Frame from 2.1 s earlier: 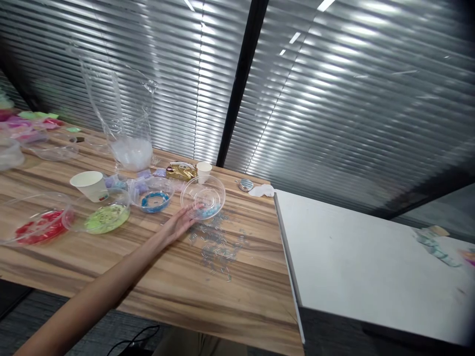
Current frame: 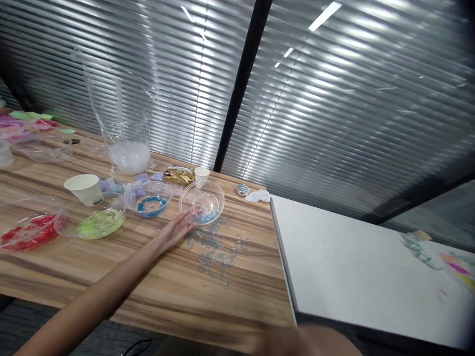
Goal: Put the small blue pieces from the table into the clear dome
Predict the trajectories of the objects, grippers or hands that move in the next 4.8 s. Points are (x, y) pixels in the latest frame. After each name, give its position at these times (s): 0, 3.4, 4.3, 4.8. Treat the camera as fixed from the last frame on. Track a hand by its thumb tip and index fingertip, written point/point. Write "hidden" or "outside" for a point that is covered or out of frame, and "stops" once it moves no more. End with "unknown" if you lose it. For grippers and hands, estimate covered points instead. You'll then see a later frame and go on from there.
clear plastic dome bowl: (202, 203) (253, 220) stops
left hand: (188, 211)/(197, 207) (227, 227)/(233, 229) unknown
right hand: (272, 344)/(252, 327) (271, 227)/(268, 218) (270, 226)/(265, 219) (271, 226)/(264, 222)

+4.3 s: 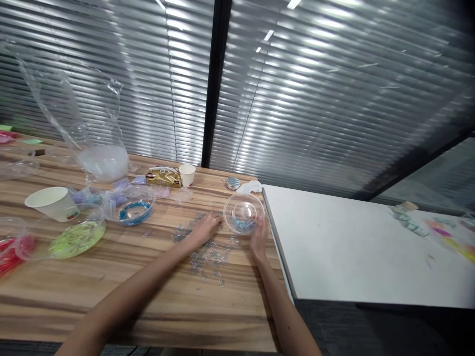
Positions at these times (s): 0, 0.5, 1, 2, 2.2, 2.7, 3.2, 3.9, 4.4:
clear plastic dome bowl: (243, 214) (245, 213) (244, 217) (234, 219) (239, 216) stops
right hand: (262, 218)/(257, 211) (262, 218)/(256, 214) (259, 220)/(261, 209) (251, 223)/(250, 209) (258, 221)/(257, 210) stops

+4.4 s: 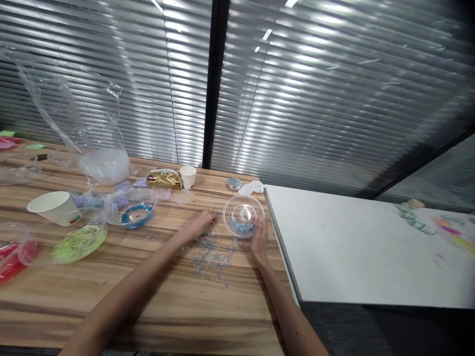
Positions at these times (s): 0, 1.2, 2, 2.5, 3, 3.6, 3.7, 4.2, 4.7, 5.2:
clear plastic dome bowl: (243, 217) (238, 221) (237, 221) (236, 222) stops
left hand: (211, 223)/(215, 224) (225, 216)/(229, 216) (225, 215)/(229, 213) (219, 215)/(230, 211) (226, 216)/(228, 215) (226, 215)/(227, 217) stops
right hand: (262, 221)/(259, 211) (254, 225)/(254, 209) (253, 224)/(252, 210) (253, 225)/(252, 209) (252, 225)/(251, 210) (250, 225)/(249, 210) stops

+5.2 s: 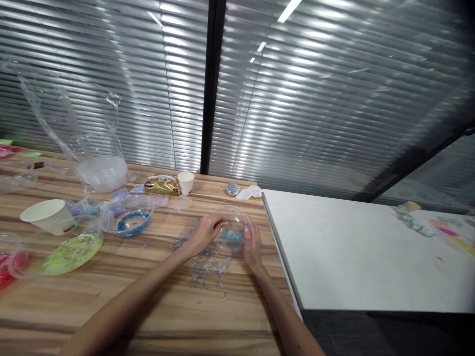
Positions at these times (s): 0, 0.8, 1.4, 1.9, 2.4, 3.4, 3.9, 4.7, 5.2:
left hand: (226, 222)/(227, 225) (225, 226)/(228, 227) (226, 228)/(230, 229) (226, 228)/(229, 229) (226, 228)/(229, 230) (226, 230)/(229, 232) (227, 231)/(230, 234) (227, 234)/(231, 235) (226, 235)/(230, 237)

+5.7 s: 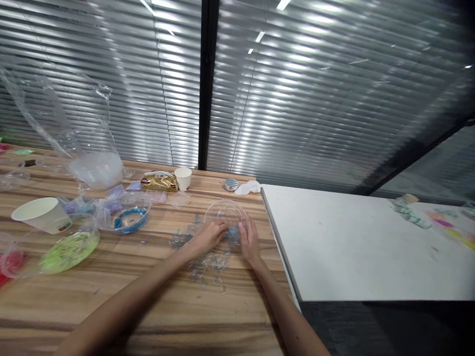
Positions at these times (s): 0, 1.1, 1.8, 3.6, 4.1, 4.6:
left hand: (225, 231)/(228, 232) (226, 233)/(229, 233) (228, 230)/(230, 232) (215, 216)/(216, 220) (217, 220)/(227, 220) (221, 222)/(225, 222)

